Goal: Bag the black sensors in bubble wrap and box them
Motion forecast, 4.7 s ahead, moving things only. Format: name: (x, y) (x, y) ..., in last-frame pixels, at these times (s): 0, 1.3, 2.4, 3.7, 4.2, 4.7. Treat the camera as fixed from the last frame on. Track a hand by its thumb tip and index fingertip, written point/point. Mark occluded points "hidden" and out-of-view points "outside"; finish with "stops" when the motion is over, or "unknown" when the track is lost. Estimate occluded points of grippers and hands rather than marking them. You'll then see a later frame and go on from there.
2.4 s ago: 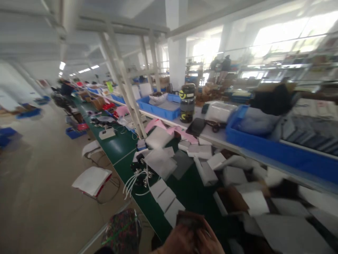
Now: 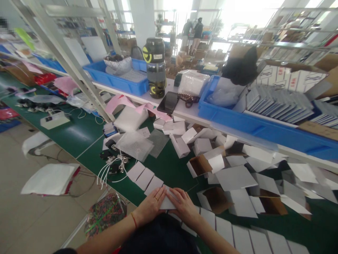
small white cardboard box: (166, 200) (168, 197) outside hidden hidden hidden
black sensor with metal valve and white cable: (116, 167) (116, 167) (116, 167) (116, 167) (116, 169) (109, 172)
left hand: (165, 207)/(167, 191) (161, 201)/(166, 189) unknown
right hand: (171, 210)/(166, 193) (166, 204)/(167, 188) outside unknown

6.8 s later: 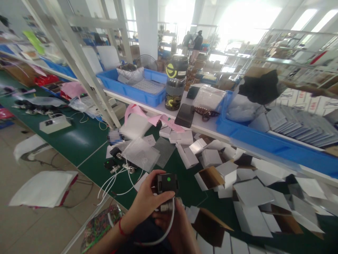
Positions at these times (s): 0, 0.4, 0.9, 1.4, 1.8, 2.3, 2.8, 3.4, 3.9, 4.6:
black sensor with metal valve and white cable: (166, 188) (173, 190) (159, 185) (155, 199) (151, 200) (147, 198) (144, 188) (146, 206) (138, 184) (140, 196)
left hand: (170, 191)/(165, 175) (171, 184)/(171, 175) (149, 176)/(156, 170) (144, 185)/(150, 183) (151, 200)/(150, 183) (145, 209)/(145, 179) (145, 200)/(143, 174) (140, 215)/(148, 190) (137, 185)/(137, 172) (142, 211)/(144, 184)
right hand: (176, 198)/(161, 200) (181, 195)/(166, 209) (174, 195)/(164, 192) (167, 213)/(164, 210) (169, 231)/(167, 219) (160, 208)/(161, 217) unknown

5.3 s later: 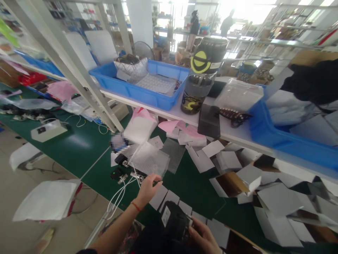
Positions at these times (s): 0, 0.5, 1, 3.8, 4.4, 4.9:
black sensor with metal valve and white cable: (176, 221) (185, 217) (192, 214) (166, 199) (169, 204) (168, 200)
clear bubble wrap bag: (151, 159) (150, 158) (157, 164) (178, 213) (180, 217) (178, 207)
left hand: (164, 180)/(162, 181) (162, 171)/(161, 167) (159, 175)/(157, 174) (164, 221)/(171, 220) (175, 221)/(173, 221) (163, 215)/(167, 214)

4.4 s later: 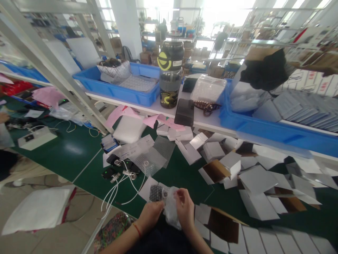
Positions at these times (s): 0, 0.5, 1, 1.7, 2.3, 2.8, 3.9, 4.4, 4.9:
black sensor with metal valve and white cable: (158, 194) (158, 192) (163, 192) (180, 209) (236, 242) (215, 216) (220, 219) hidden hidden
clear bubble wrap bag: (166, 202) (166, 196) (169, 192) (180, 207) (236, 240) (215, 216) (220, 218) hidden hidden
small white cardboard box: (223, 226) (223, 226) (223, 226) (223, 226) (223, 226) (218, 217) (220, 219) (219, 218) (215, 222)
left hand: (165, 209)/(163, 210) (153, 205)/(157, 205) (165, 198)/(163, 190) (169, 195)/(171, 190) (203, 217)/(197, 213) (207, 212)/(202, 217) unknown
right hand: (176, 193)/(173, 193) (162, 202)/(164, 205) (168, 193)/(170, 195) (183, 218)/(178, 197) outside/(240, 235) (228, 234)/(220, 215) (230, 231)/(225, 230) (221, 221)/(216, 210) (216, 235)/(212, 216)

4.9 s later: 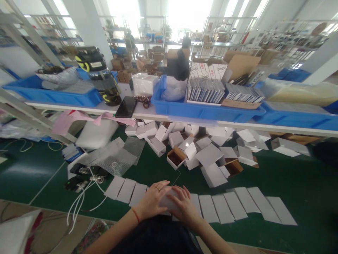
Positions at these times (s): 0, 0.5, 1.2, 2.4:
small white cardboard box: (169, 200) (170, 199) (170, 199) (194, 203)
left hand: (165, 205)/(169, 192) (171, 207)/(173, 189) (165, 204)/(173, 188) (185, 210)/(188, 183)
right hand: (173, 210)/(167, 196) (170, 207)/(167, 191) (173, 209)/(166, 192) (205, 198)/(189, 195)

